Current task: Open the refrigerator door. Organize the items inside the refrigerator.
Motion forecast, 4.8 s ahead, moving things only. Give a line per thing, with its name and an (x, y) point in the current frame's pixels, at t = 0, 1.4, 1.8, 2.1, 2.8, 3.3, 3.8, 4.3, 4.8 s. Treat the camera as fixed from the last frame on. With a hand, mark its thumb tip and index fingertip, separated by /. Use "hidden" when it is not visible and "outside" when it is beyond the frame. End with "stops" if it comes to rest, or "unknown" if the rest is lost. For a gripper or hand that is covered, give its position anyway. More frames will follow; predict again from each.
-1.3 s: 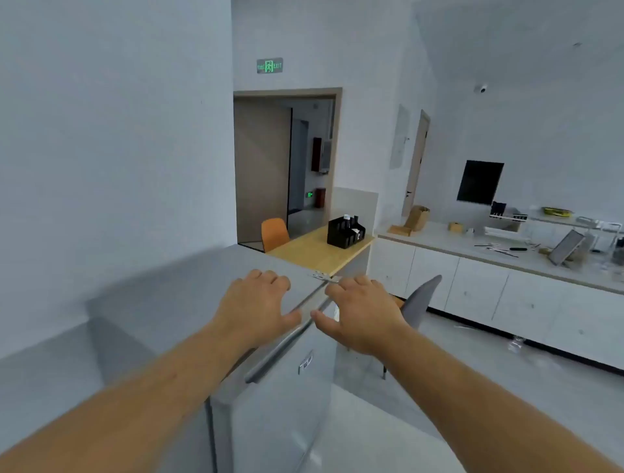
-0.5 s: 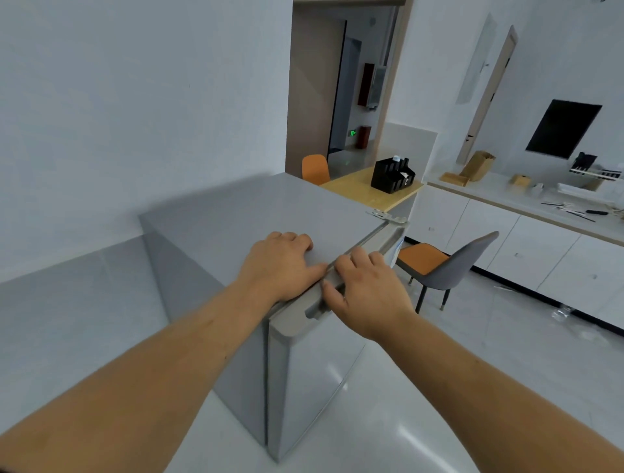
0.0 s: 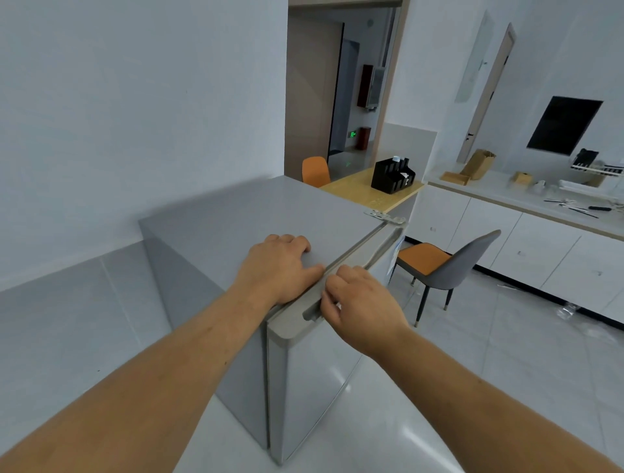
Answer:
gray mini refrigerator door: (327, 361) (365, 370) (418, 379) (442, 372) (454, 366) (476, 362) (485, 352) (481, 348) (419, 284)
left hand: (323, 262)/(305, 249) (323, 261)/(306, 249) (321, 262)/(312, 253) (323, 263)/(318, 253) (329, 258)/(328, 250) (329, 258)/(330, 251) (328, 257)/(329, 250) (330, 258)/(330, 251) (376, 332)/(370, 322)
right hand: (326, 290)/(336, 300) (339, 287)/(347, 283) (398, 299)/(404, 275) (430, 301)/(442, 291) (464, 304)/(484, 299) (499, 300)/(507, 293) (522, 292)/(520, 281) (521, 288)/(520, 275) (516, 339)/(503, 313)

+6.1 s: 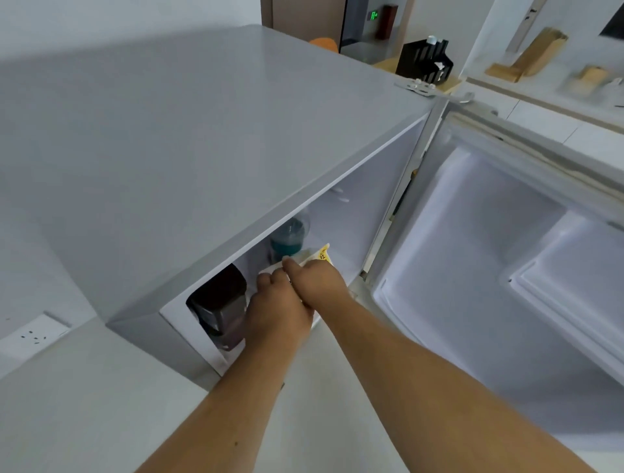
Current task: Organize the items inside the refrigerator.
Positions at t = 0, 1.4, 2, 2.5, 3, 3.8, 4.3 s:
white milk carton with yellow label: (310, 259) (317, 233) (315, 228) (317, 239) (323, 234) stops
clear plastic cup: (290, 229) (290, 229) (290, 229) (290, 229) (290, 229) (302, 262) (298, 296)
left hand: (303, 297)/(280, 273) (348, 261)/(318, 245) (337, 256)/(316, 241) (276, 263)/(278, 255) (273, 235)/(267, 226) (286, 275)/(281, 266) (292, 307)/(283, 300)
right hand: (286, 256)/(294, 283) (336, 226)/(335, 225) (331, 220)/(328, 217) (332, 216)/(330, 210) (305, 216)/(305, 207) (320, 254)/(321, 249) (314, 294)/(315, 290)

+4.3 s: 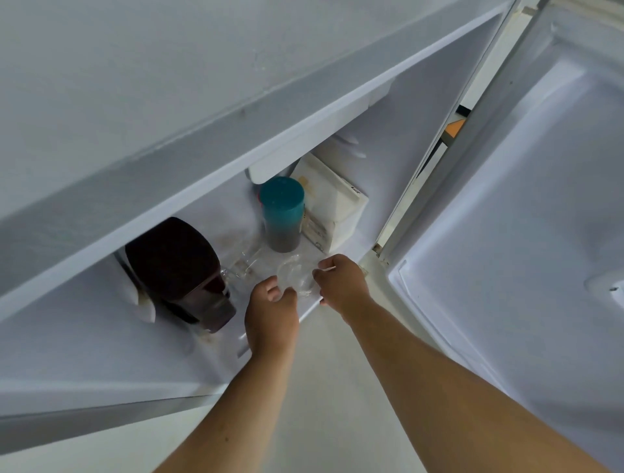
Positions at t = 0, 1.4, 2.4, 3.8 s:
clear plastic cup: (241, 257) (269, 260) (300, 259) hidden
left hand: (288, 287)/(279, 277) (289, 298)/(272, 271) (283, 272)/(290, 270) (199, 281)/(231, 276)
right hand: (317, 271)/(318, 266) (295, 255)/(312, 240) (289, 270)/(303, 232) (213, 238)/(215, 248)

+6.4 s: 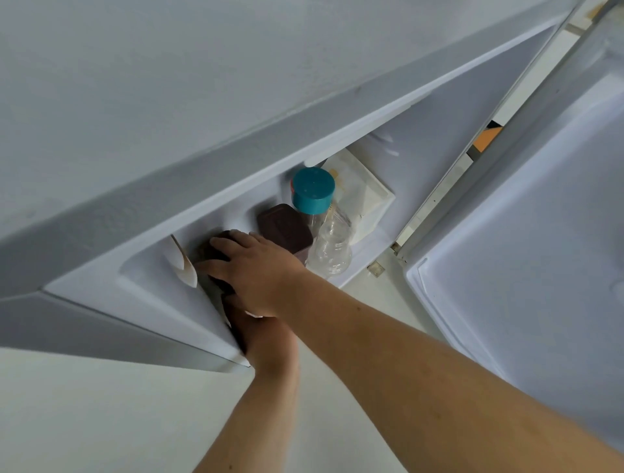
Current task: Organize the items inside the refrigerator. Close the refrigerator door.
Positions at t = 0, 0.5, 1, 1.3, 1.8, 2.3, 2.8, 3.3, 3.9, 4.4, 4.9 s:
clear plastic cup: (329, 257) (329, 257) (329, 255) (330, 254) (331, 252) (350, 259) (334, 236) (359, 274) (408, 362) outside outside
clear plastic cup: (333, 226) (333, 226) (332, 234) (331, 238) (369, 247) (392, 269) (393, 281) (414, 293) (502, 402) outside outside
dark brown lidded container: (224, 261) (235, 241) (244, 256) (248, 262) stops
right hand: (224, 291)/(197, 260) (233, 282)/(215, 252) (304, 250)/(298, 224) (317, 254)/(331, 210) (358, 257)/(374, 224) (381, 282)/(396, 248) (384, 290)/(397, 257) (402, 304)/(417, 270) (476, 408)/(496, 352) outside outside

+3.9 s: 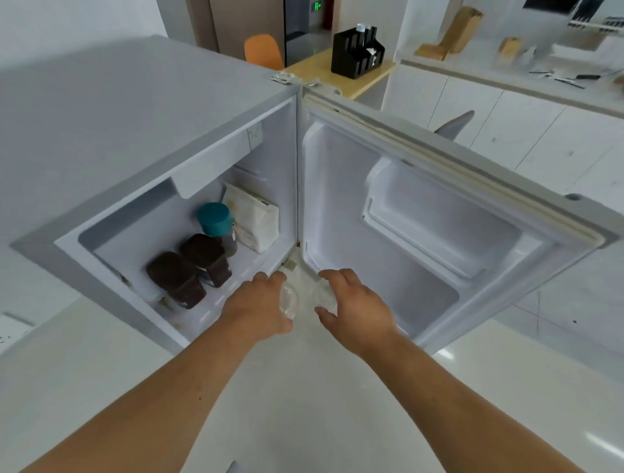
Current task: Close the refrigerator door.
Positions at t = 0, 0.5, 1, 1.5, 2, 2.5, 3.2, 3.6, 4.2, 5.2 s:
clear plastic cup: (286, 300) (294, 364) (238, 440) (151, 416) (128, 400) (139, 388) (142, 392) (142, 395) (141, 394) hidden
clear plastic cup: (326, 296) (360, 370) (307, 455) (193, 418) (151, 406) (143, 399) (141, 393) (141, 397) (142, 406) hidden
left hand: (292, 324)/(282, 276) (303, 395)/(290, 326) (249, 472)/(238, 389) (159, 445)/(151, 379) (129, 427)/(131, 370) (134, 409)/(143, 359) (132, 410)/(145, 364) (131, 412)/(145, 363) (136, 387)/(136, 363) (259, 308)/(248, 270)
right hand: (319, 308)/(323, 273) (349, 379)/(350, 328) (304, 453)/(296, 394) (194, 431)/(188, 379) (156, 422)/(154, 382) (153, 416)/(154, 382) (150, 410)/(152, 379) (151, 412)/(152, 382) (162, 392)/(177, 363) (268, 307)/(288, 273)

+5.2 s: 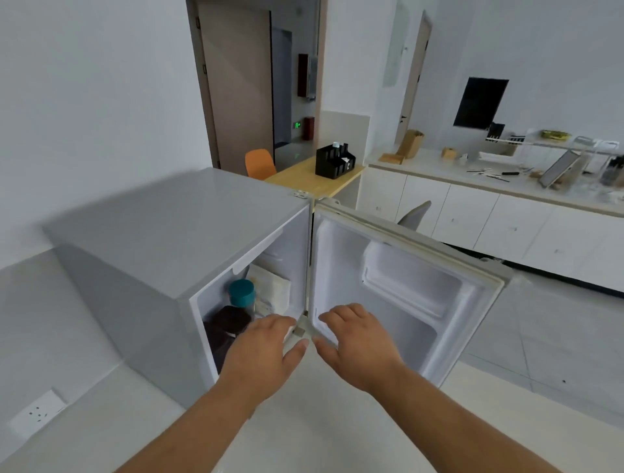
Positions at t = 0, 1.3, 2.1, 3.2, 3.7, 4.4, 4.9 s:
gray mini refrigerator door: (400, 297) (400, 297) (400, 297) (382, 320) (354, 320) (305, 318) (288, 322)
left hand: (307, 339)/(293, 317) (334, 166)/(308, 127) (297, 208)/(275, 178) (262, 230)/(257, 220) (261, 227)/(256, 220) stops
right hand: (316, 334)/(321, 317) (383, 165)/(399, 118) (375, 209)/(386, 178) (393, 246)/(393, 245) (360, 250)/(361, 262) (296, 250)/(297, 259) (276, 246)/(279, 255)

